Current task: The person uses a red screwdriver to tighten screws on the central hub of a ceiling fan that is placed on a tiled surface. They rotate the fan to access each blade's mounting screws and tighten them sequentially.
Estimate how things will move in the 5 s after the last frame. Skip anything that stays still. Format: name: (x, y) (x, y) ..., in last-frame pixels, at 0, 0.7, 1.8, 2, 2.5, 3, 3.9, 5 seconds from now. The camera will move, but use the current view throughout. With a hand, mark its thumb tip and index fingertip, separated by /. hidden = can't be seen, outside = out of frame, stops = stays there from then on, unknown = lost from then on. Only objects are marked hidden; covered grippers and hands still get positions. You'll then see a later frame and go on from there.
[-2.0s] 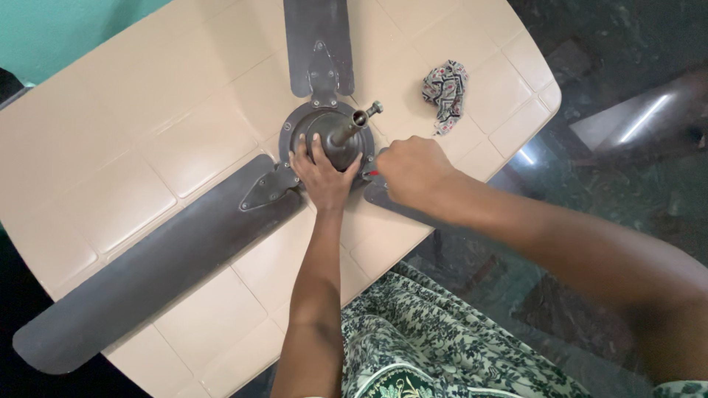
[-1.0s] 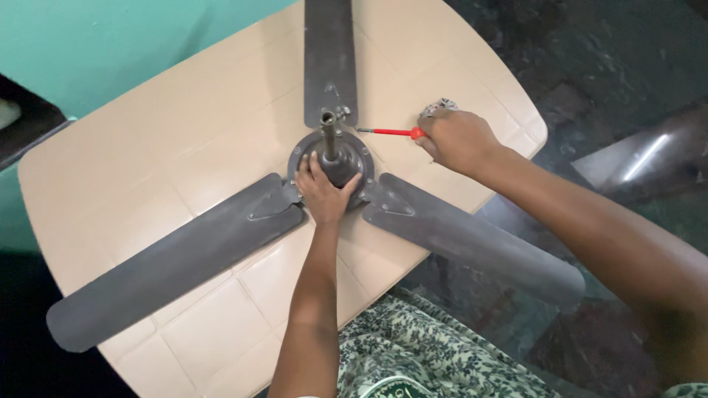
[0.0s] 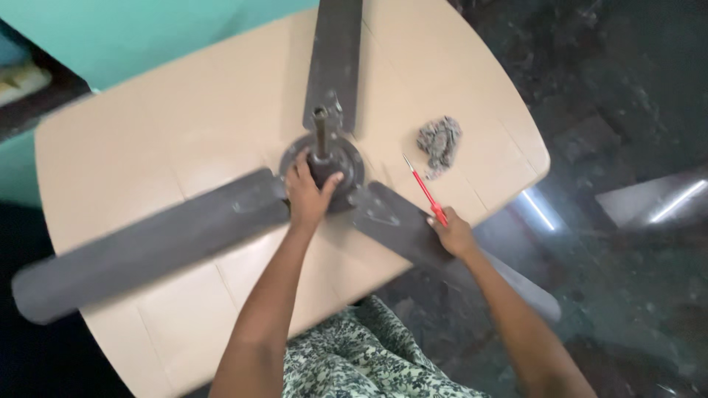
dark grey three-blade ceiling fan: (322, 172) (391, 143) (363, 176) (363, 172) (367, 169) (367, 167) (360, 168) (360, 169)
red screwdriver: (434, 205) (416, 244) (456, 154) (454, 144) (450, 146) (440, 140) (410, 148) (422, 140)
left hand: (341, 178)/(305, 151) (387, 233)/(353, 205) (383, 155)/(373, 149) (379, 152)/(373, 149) (382, 160)/(373, 147) (379, 160)/(374, 149) (372, 160)/(368, 148) (369, 161)/(365, 150)
right hand: (430, 223)/(439, 216) (409, 258)/(414, 250) (460, 161)/(464, 155) (458, 148)/(467, 146) (459, 146)/(471, 147) (444, 137)/(469, 140) (425, 145)/(427, 145) (446, 137)/(445, 134)

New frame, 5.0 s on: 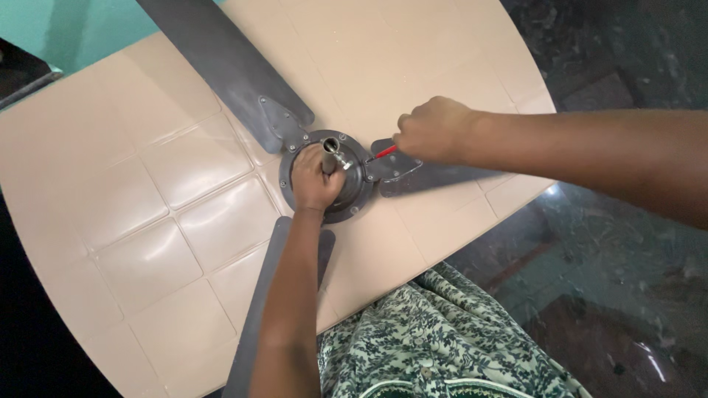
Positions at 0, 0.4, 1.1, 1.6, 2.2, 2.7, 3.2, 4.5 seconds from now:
red screwdriver: (394, 148) (388, 159) (380, 158) (410, 148) (417, 158) (407, 160) (405, 155) (394, 158)
left hand: (337, 166)/(332, 154) (342, 171)/(339, 157) (350, 169)/(346, 159) (352, 168)/(347, 156) (349, 166)/(345, 158) (349, 166)/(343, 155) stops
right hand: (421, 146)/(420, 142) (416, 168)/(419, 165) (402, 162)/(398, 156) (417, 154)/(421, 145) (425, 167)/(430, 154) (430, 163)/(422, 153) (428, 155)/(421, 149) (419, 159)/(418, 153)

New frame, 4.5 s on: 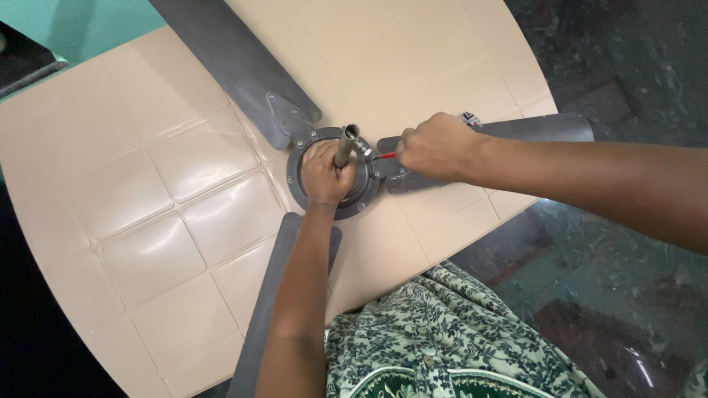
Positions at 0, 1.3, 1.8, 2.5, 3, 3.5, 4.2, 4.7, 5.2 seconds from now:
red screwdriver: (396, 154) hidden hidden (416, 160) (417, 173) (415, 161) (410, 160) (403, 158) (384, 168)
right hand: (420, 155)/(419, 149) (370, 160)/(382, 161) (373, 158)/(387, 155) (420, 169)/(425, 162) (426, 183)/(426, 170) (422, 168)/(430, 168) (418, 166)/(423, 162) (415, 160)/(423, 155) (406, 170)/(416, 161)

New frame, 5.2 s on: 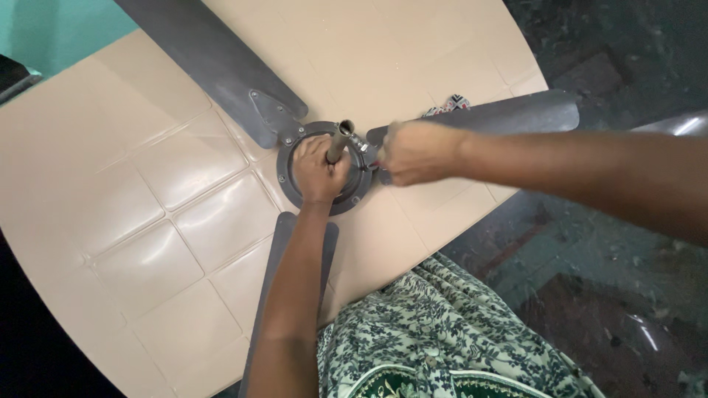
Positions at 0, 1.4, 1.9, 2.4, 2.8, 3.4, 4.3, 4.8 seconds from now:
red screwdriver: (381, 164) (390, 148) (380, 163) (399, 155) (408, 157) (382, 166) (390, 156) (393, 163)
right hand: (404, 165)/(413, 154) (414, 143)/(413, 138) (396, 161)/(404, 158) (405, 157)/(417, 138) (416, 167)/(430, 153) (409, 168)/(416, 167) (405, 155)/(418, 146) (417, 160)/(417, 154)

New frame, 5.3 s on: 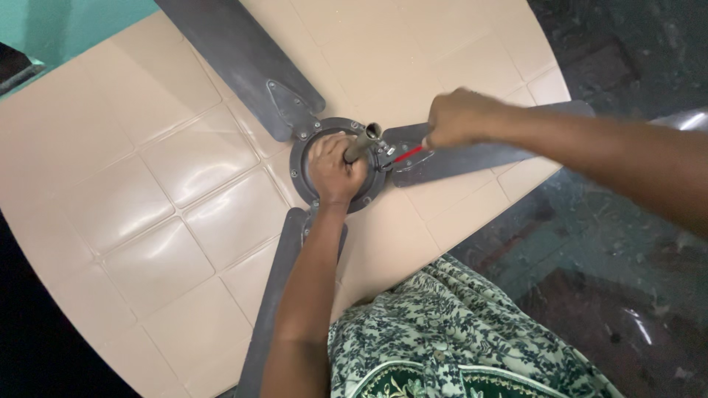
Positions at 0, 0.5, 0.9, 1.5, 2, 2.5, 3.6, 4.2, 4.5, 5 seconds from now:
red screwdriver: (419, 149) (393, 160) (399, 156) (414, 156) (400, 162) (424, 158) (426, 165) (427, 179) (425, 170) (423, 166)
right hand: (429, 148)/(442, 142) (417, 153)/(422, 143) (414, 159)/(418, 141) (424, 161)/(436, 147) (415, 161)/(412, 157) (403, 158)/(415, 170) (437, 171)/(435, 166) (438, 181)/(432, 177) (434, 176)/(434, 170) (434, 170)/(433, 167)

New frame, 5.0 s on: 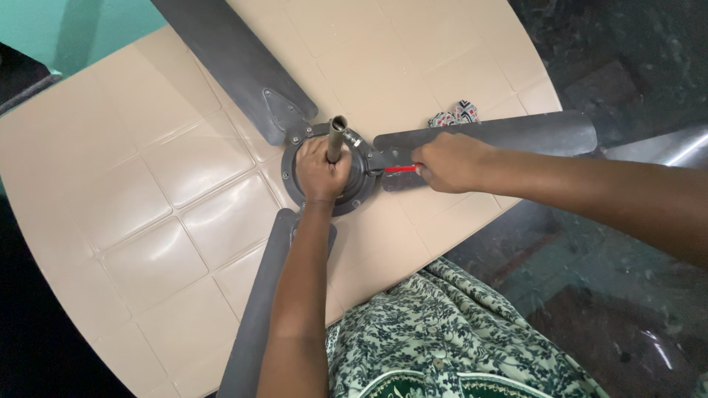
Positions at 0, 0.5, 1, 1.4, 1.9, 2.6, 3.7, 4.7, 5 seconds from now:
left hand: (344, 150)/(339, 143) (344, 150)/(338, 144) (344, 152)/(341, 145) (349, 154)/(343, 146) (350, 153)/(343, 146) (351, 155)/(344, 146) (355, 159)/(352, 149) stops
right hand: (424, 172)/(424, 169) (420, 178)/(424, 169) (411, 170)/(428, 160) (438, 171)/(443, 170) (409, 163)/(427, 150) (430, 161)/(443, 154) (427, 166)/(430, 152) (429, 171)/(436, 168) (417, 173)/(428, 177)

